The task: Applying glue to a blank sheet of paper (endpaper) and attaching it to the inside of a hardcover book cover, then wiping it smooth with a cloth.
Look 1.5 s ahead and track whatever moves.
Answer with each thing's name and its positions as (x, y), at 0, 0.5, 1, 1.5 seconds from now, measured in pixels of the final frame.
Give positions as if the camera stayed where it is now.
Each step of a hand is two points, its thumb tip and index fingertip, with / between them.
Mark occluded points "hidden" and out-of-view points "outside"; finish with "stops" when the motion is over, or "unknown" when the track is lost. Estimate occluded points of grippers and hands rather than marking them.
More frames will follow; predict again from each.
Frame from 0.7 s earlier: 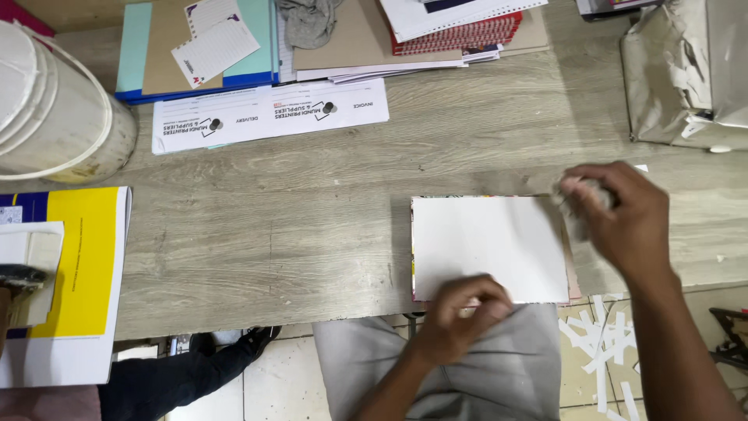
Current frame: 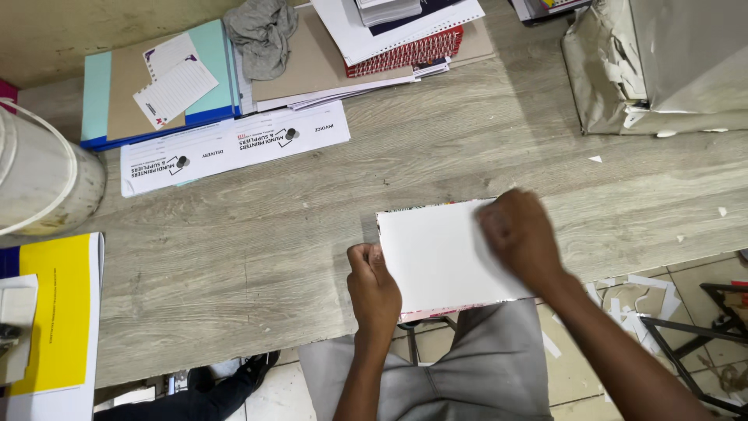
hardcover board with white endpaper: (453, 256) (449, 255) (454, 230) (444, 132)
small crumpled beige cloth: (491, 225) (567, 196) (567, 196) hidden
left hand: (370, 257)/(377, 259) (377, 253)/(373, 235) (377, 229)/(362, 193) (357, 176)/(352, 169)
right hand: (482, 222)/(487, 222) (503, 248)/(517, 228) (528, 219)/(539, 195) (515, 164)/(521, 156)

